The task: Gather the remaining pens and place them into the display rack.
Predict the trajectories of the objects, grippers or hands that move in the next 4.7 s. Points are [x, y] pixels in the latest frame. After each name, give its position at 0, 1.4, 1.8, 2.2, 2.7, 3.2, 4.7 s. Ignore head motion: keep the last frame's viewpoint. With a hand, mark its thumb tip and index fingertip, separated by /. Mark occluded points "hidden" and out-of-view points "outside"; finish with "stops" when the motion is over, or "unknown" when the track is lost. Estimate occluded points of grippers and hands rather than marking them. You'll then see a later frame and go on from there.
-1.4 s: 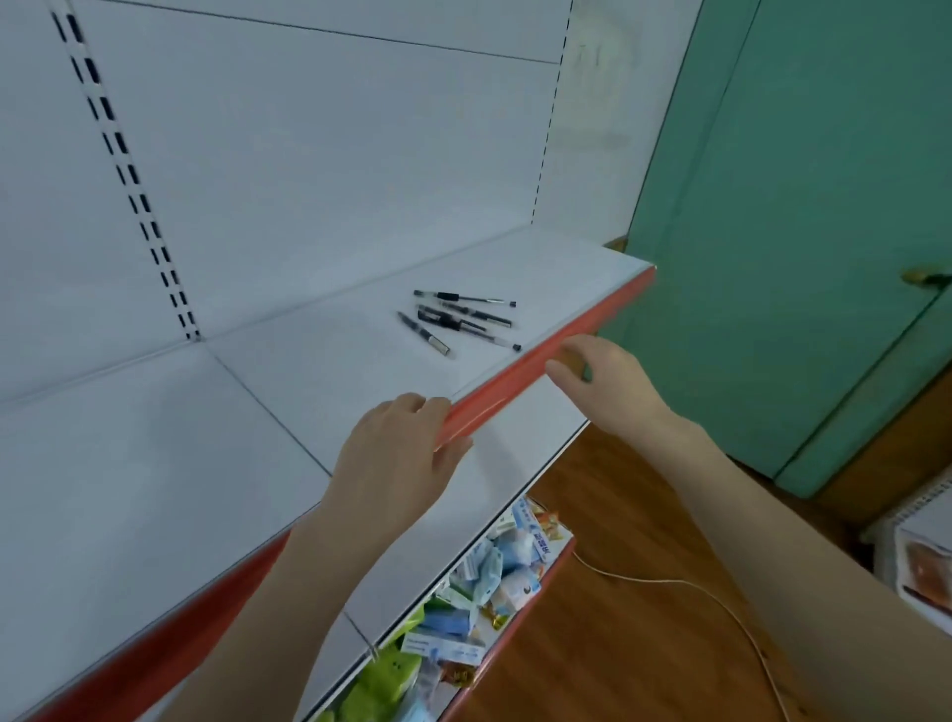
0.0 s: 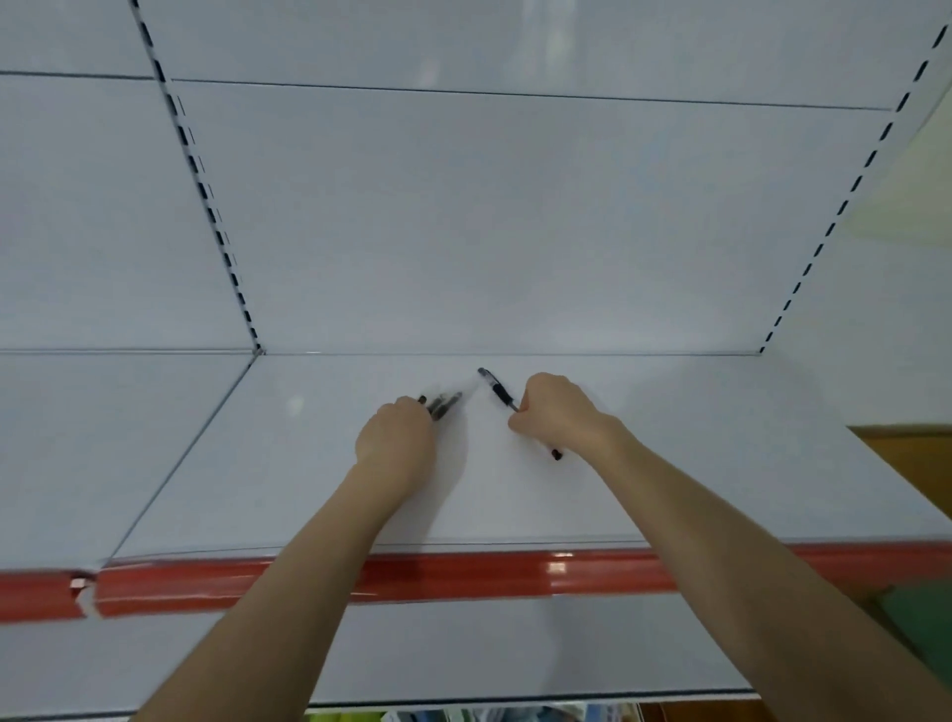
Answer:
black-capped gel pen: [518, 412] outside outside outside outside outside hidden

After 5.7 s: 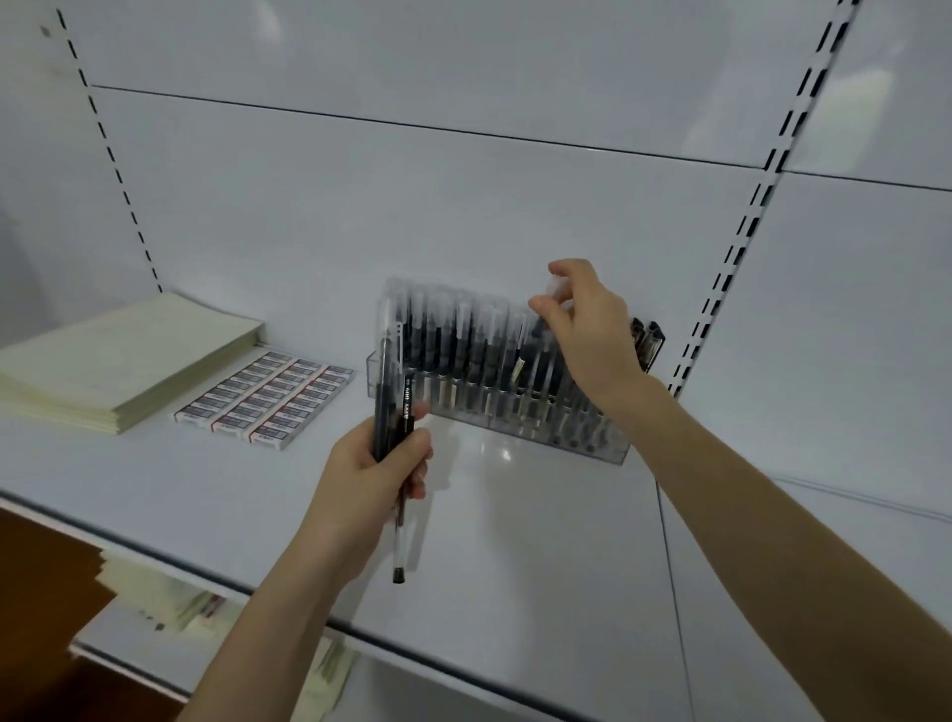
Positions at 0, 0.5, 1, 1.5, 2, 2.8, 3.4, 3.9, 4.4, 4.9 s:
black-capped gel pen: [403, 473] [399, 440] [439, 447] [660, 382] [625, 385] hidden hidden hidden hidden hidden
clear-capped black pen: [534, 336] [513, 363] hidden hidden hidden hidden hidden hidden hidden hidden
clear-capped black pen: [391, 405] [390, 375] [453, 386] [483, 399] [493, 387] [570, 356] [541, 375] hidden hidden hidden
clear-capped black pen: [382, 390] [372, 364] [436, 373] [474, 389] [480, 376] [459, 370] [440, 378] [515, 396] [566, 343] [561, 372]
left hand: [425, 432]/[434, 406] [412, 399]/[428, 395] [462, 410]/[480, 432] [484, 408]/[479, 441] [482, 407]/[488, 424] [450, 398]/[478, 402] [439, 409]/[446, 382] [505, 436]/[515, 412] [457, 497]/[452, 490] [455, 504]/[451, 500]
right hand: [537, 288]/[546, 259] [517, 316]/[522, 307] [479, 376]/[481, 372] [710, 328]/[724, 323] [639, 339]/[647, 335] [613, 302]/[614, 297] [538, 326]/[545, 331] [543, 350]/[551, 330] [591, 290]/[603, 275] [578, 324]/[583, 318]

